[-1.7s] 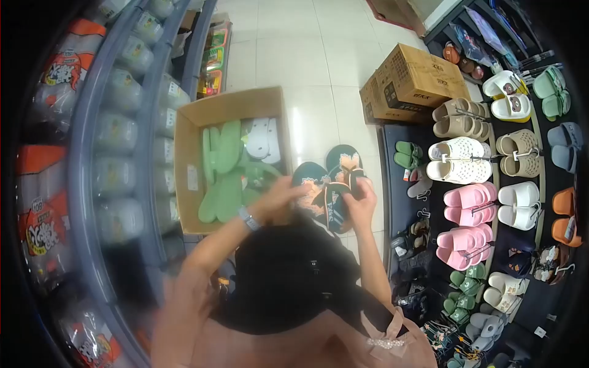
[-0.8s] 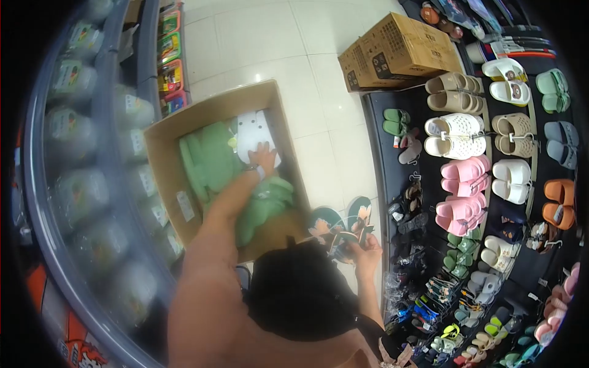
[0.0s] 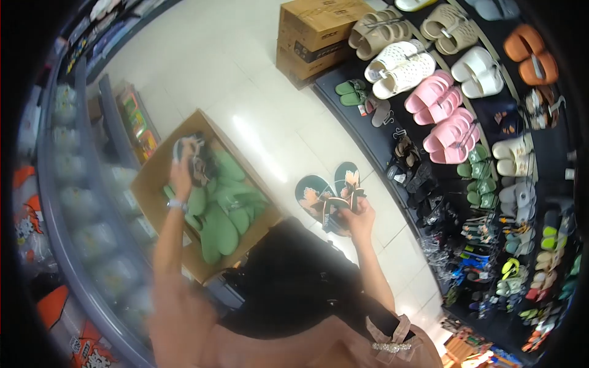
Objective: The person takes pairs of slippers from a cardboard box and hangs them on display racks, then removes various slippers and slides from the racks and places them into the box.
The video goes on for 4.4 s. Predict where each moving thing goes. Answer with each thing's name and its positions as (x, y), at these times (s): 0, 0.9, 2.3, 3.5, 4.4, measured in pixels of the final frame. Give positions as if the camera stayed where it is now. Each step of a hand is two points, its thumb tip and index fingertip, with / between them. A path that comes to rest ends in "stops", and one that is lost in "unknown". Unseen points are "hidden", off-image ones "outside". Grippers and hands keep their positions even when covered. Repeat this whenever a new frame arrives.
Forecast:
dark green leaf-print flip-flop pair: (330, 197) (417, 281) (476, 259) (481, 247) (477, 233)
dark green leaf-print flip-flop pair: (194, 158) (422, 211) (487, 231) (492, 244) (495, 238)
left hand: (185, 158)/(183, 156) (437, 222)/(437, 216) (502, 218)/(500, 220) (503, 237)/(501, 236) (503, 234)/(500, 234)
right hand: (342, 207)/(348, 203) (425, 294)/(429, 293) (484, 263)/(485, 265) (489, 252)/(489, 254) (485, 251)/(486, 251)

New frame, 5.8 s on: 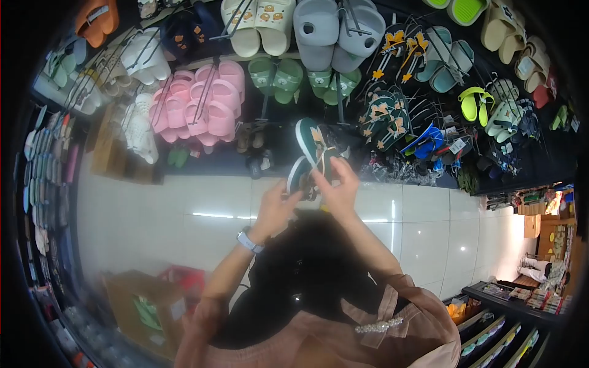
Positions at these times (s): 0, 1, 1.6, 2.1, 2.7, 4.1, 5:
dark green leaf-print flip-flop pair: (310, 161) (375, 159) (379, 141) (376, 132) (376, 132) hidden hidden
left hand: (301, 193)/(298, 179) (391, 148)/(388, 149) (393, 129)/(391, 130) (365, 130)/(365, 131) (266, 250)/(265, 251) (157, 318)/(158, 317) (151, 317)/(144, 317)
right hand: (315, 173)/(327, 160) (410, 157)/(412, 152) (415, 135)/(416, 132) (397, 127)/(401, 123) (349, 188)/(346, 190) (148, 274)/(151, 274) (143, 304)/(144, 303)

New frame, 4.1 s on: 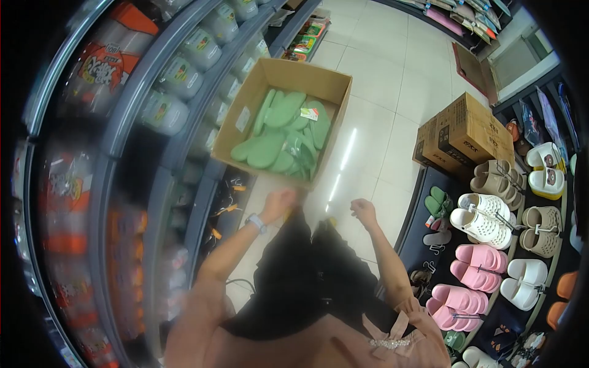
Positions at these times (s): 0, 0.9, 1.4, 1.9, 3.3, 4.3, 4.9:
green bear slides pair: (281, 109) (281, 109) (280, 101) (268, 93) (322, 152) (326, 154) (326, 156)
left hand: (290, 195)/(291, 195) (278, 128)/(279, 112) (270, 110)/(275, 100) (253, 71)/(258, 62) (297, 118)/(306, 116) (305, 119)/(315, 117) (307, 126)/(309, 130)
right hand: (353, 204)/(352, 203) (316, 183)/(318, 182) (316, 177)/(319, 176) (316, 157)/(317, 156) (331, 161)/(336, 143) (322, 156)/(335, 140) (328, 154)/(334, 151)

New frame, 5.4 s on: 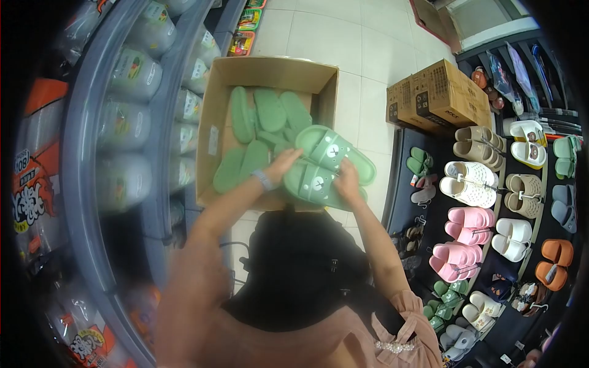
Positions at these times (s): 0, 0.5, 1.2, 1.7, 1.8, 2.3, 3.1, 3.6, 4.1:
green bear slides pair: (328, 169) (358, 190) (363, 208) (358, 228) (354, 232) (346, 232) (380, 272) (355, 323) (374, 330)
green bear slides pair: (289, 154) (289, 154) (293, 156) (292, 154) (293, 154) (294, 156) (411, 252) (412, 318) (417, 325)
left hand: (300, 149)/(304, 155) (266, 172)/(263, 162) (281, 165)/(283, 157) (293, 158)/(287, 154) (294, 157)/(290, 156) (293, 155)/(293, 157) (409, 252)/(415, 244) (420, 317)/(420, 317) (425, 325)/(424, 324)
right hand: (331, 172)/(332, 165) (369, 196)/(368, 186) (378, 215)/(382, 205) (372, 229)/(377, 220) (369, 234)/(374, 224) (361, 237)/(367, 227) (395, 309)/(400, 308) (366, 353)/(367, 354) (386, 354)/(385, 355)

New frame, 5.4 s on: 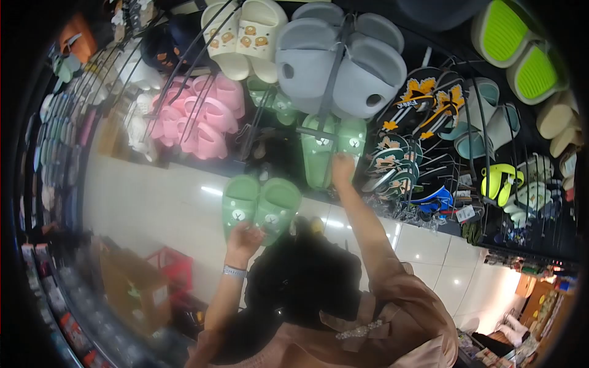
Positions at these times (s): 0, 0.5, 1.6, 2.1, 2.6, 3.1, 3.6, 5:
green bear slides pair: (331, 147) (205, 193) stops
green bear slides pair: (260, 211) (280, 204) (326, 185) (333, 145) (204, 212) stops
left hand: (248, 223)/(252, 220) (267, 212)/(272, 211) (302, 196)/(307, 195) (310, 164)/(312, 160) (251, 219)/(253, 215) (212, 296)/(214, 294) (187, 324)/(187, 321) (145, 317)/(135, 307)
right hand: (336, 154)/(339, 153) (326, 194)/(322, 185) (352, 183)/(353, 181) (355, 148)/(356, 147) (357, 148)/(366, 151) (293, 221)/(293, 222) (164, 288)/(167, 287) (124, 301)/(125, 300)

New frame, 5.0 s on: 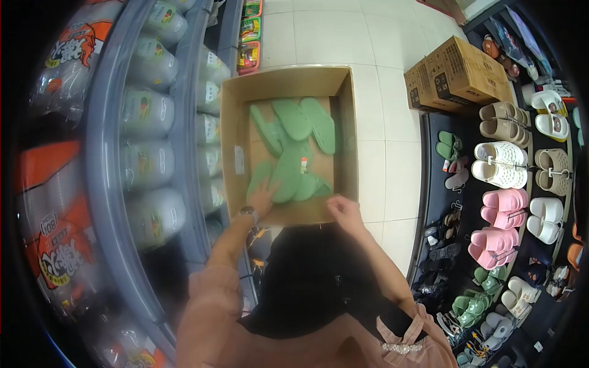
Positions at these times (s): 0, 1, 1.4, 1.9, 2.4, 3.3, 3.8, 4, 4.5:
green bear slides pair: (274, 180) (306, 174) (330, 187) (341, 188) (359, 187) (358, 201) (358, 202) (358, 202) (363, 210)
green bear slides pair: (280, 123) (280, 123) (280, 123) (280, 123) (280, 123) (283, 118) (296, 124) (300, 141) (296, 139)
left hand: (270, 203)/(280, 180) (274, 181)/(291, 163) (295, 193)/(310, 178) (322, 183)/(331, 176) (296, 154)/(293, 135) (273, 114)/(272, 100) (252, 144)/(256, 140) (278, 168)/(278, 163) (292, 152)/(299, 136)
right hand: (331, 205)/(330, 203) (333, 188)/(339, 167) (344, 196)/(355, 168) (347, 194)/(346, 182) (365, 194)/(367, 185) (369, 210)/(370, 199) (366, 212)/(369, 202) (367, 213)/(370, 202) (372, 221)/(375, 210)

